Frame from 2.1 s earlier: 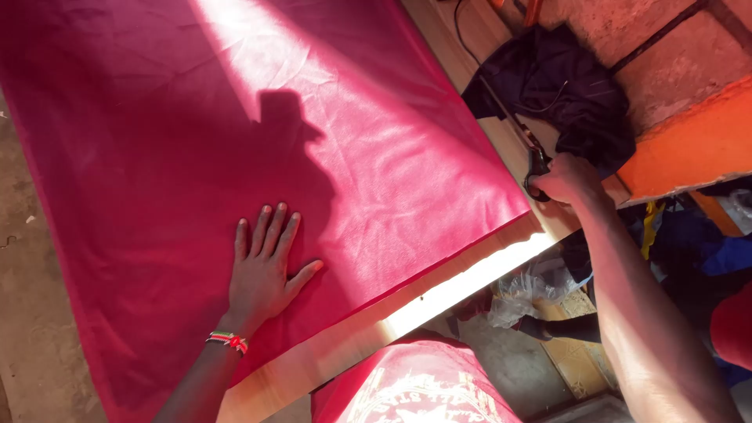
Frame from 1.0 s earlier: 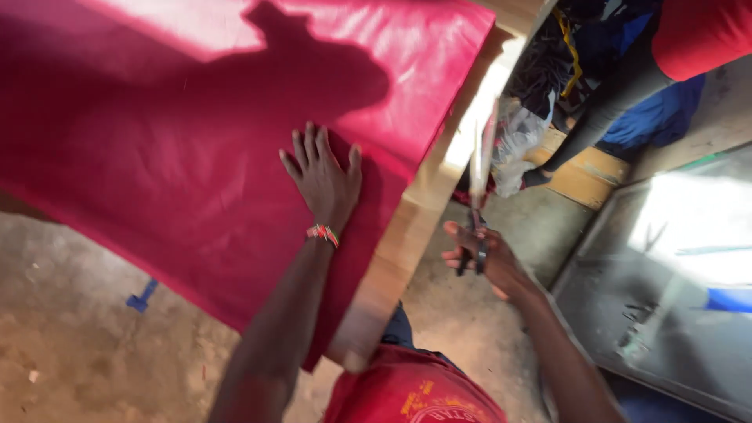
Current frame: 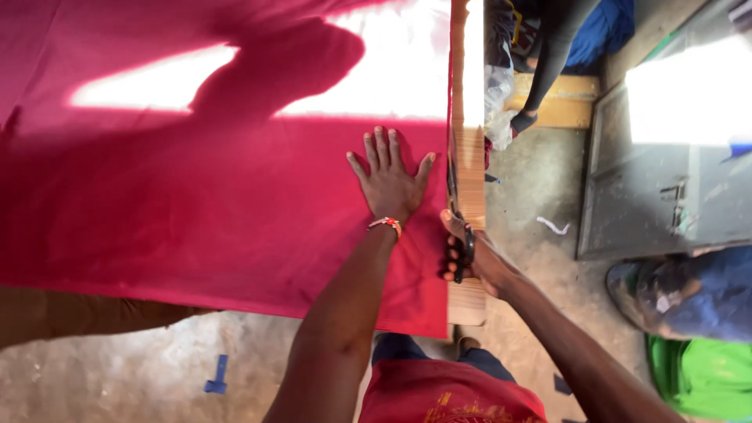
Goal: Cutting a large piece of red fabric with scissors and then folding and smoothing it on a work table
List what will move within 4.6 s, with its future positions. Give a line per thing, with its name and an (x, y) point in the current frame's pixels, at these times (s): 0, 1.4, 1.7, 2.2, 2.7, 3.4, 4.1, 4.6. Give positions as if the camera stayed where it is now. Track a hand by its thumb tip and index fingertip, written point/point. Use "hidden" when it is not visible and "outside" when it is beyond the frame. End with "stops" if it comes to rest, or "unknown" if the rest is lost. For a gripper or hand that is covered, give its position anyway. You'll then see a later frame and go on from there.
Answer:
black-handled tailor scissors: (458, 217) (451, 205) (448, 202) (452, 193) (450, 187) (449, 176) stops
left hand: (432, 157)/(392, 134) (438, 140)/(410, 115) stops
right hand: (443, 213)/(450, 244) (443, 209)/(441, 225) (428, 195)/(438, 225) (433, 189)/(442, 214) (435, 184)/(442, 205) (429, 167)/(440, 197) (432, 166)/(441, 191) (435, 168)/(440, 187)

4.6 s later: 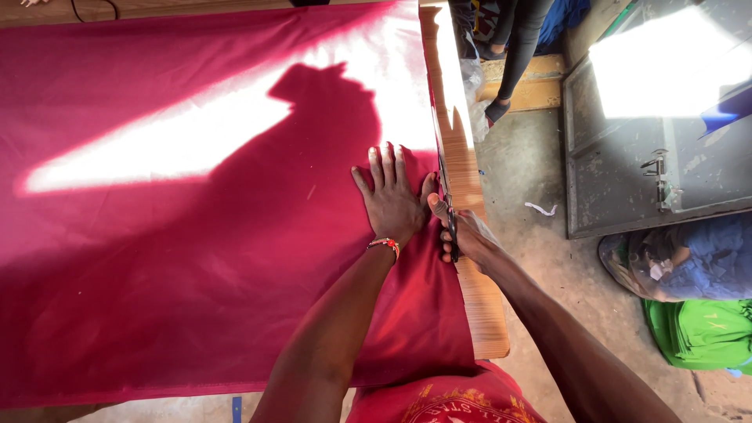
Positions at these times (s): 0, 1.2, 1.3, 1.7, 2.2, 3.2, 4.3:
black-handled tailor scissors: (449, 208) (441, 170) (441, 171) (443, 161) (438, 156) (430, 112) (557, 181)
right hand: (432, 206)/(439, 221) (421, 171)/(435, 193) (425, 176)/(433, 192) (426, 163)/(434, 185) (430, 168)/(433, 178) (405, 101)/(422, 144) (538, 217)/(556, 222)

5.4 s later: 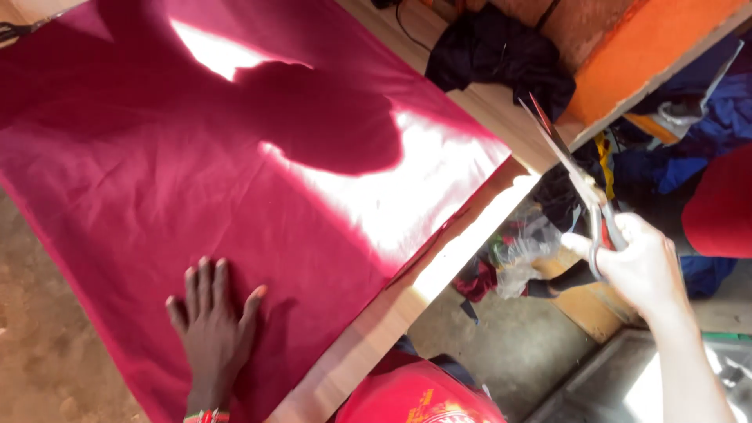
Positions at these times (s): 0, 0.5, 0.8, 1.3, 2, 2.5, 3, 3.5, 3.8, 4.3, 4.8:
black-handled tailor scissors: (584, 188) (512, 98) (486, 81) (480, 74) (488, 90) (488, 90) (488, 90) hidden hidden hidden hidden
layered red fabric: (235, 176) (235, 176) (255, 196) (281, 198) (297, 201) stops
thin red fabric offcut: (429, 247) (429, 247) (429, 247) (429, 247) (429, 247) (429, 247) (432, 243) (444, 259) (454, 266) (433, 263) (353, 401)
left hand: (259, 292)/(220, 260) (191, 337)/(163, 335) (159, 408)/(147, 409) (168, 409)/(162, 415) (256, 292)/(209, 303) (255, 296)/(210, 304) (258, 296)/(207, 305) (271, 331)/(223, 315) (270, 340)/(221, 321) (274, 333)/(227, 314) outside
right hand: (568, 240)/(607, 255) (511, 129)/(530, 125) (495, 114)/(505, 111) (489, 111)/(505, 105) (455, 151)/(448, 110) (455, 152)/(447, 113) (430, 202)/(432, 199) (443, 272)/(440, 269) (459, 246)/(456, 233) (417, 288)/(431, 278) (324, 410)/(347, 406)

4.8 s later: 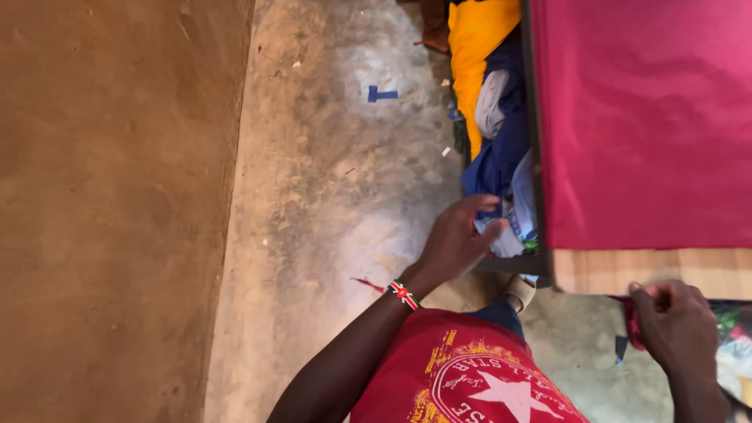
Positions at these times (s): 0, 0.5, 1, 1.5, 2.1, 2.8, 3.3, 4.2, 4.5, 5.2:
long red fabric sheet: hidden hidden hidden (357, 126) (414, 221) (373, 210) (376, 206) (283, 211) (319, 156) (361, 168)
left hand: (505, 222)/(496, 199) (375, 226)/(376, 211) (360, 227)/(359, 216) (249, 175)/(261, 163) (337, 225)/(335, 199) (285, 294)/(279, 260) (410, 340)/(407, 317) (119, 350)/(77, 274) (182, 305)/(182, 317) (342, 211)/(350, 185)
right hand: (635, 288)/(647, 304) (421, 237)/(427, 229) (411, 160)/(422, 147) (448, 102)/(451, 101) (510, 191)/(504, 182) (496, 255)/(487, 242) (420, 248)/(416, 238) (423, 220)/(420, 218) (447, 238)/(463, 231) (363, 320)/(358, 298)

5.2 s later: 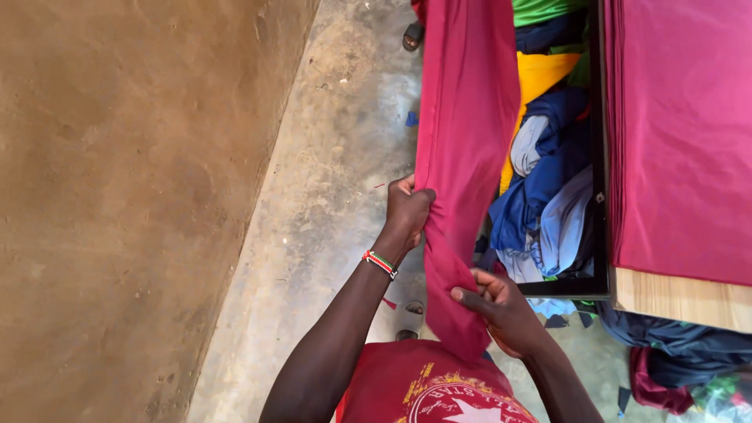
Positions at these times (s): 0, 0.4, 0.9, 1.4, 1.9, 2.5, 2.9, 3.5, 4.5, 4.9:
long red fabric sheet: (466, 159) (449, 159) (426, 169) (448, 165) (459, 174) (467, 142) (463, 137) (449, 152) (437, 152) (439, 149)
left hand: (431, 198)/(443, 176) (446, 189)/(443, 192) (425, 251)/(422, 263) (441, 258)/(442, 270) (300, 248)/(304, 238) (448, 238)/(449, 245) (447, 240)/(447, 252) (449, 246)/(450, 241) (442, 245)/(450, 250) (439, 238)/(447, 251)
right hand: (455, 293)/(444, 276) (458, 300)/(460, 306) (425, 293)/(458, 296) (466, 261)/(464, 289) (665, 266)/(668, 286) (465, 262)/(480, 268) (446, 256)/(459, 256) (458, 251)/(465, 243) (448, 265)/(455, 252) (440, 265)/(445, 259)

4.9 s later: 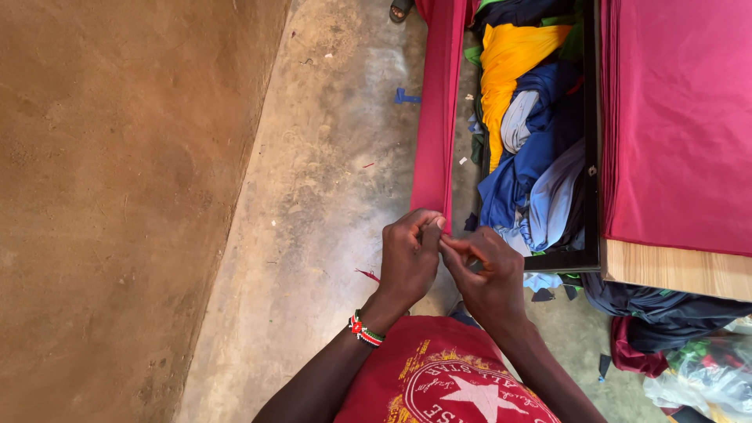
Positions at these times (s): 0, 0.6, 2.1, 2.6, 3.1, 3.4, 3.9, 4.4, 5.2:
long red fabric sheet: (437, 123) (447, 103) (502, 46) (425, 43) (342, 43) (552, 56) outside outside outside
left hand: (438, 216)/(446, 230) (459, 198)/(459, 190) (503, 130)/(465, 165) unknown
right hand: (439, 243)/(445, 237) (463, 186)/(464, 176) (489, 201)/(483, 218) (417, 137)/(405, 135) (582, 137)/(584, 157) outside outside outside outside

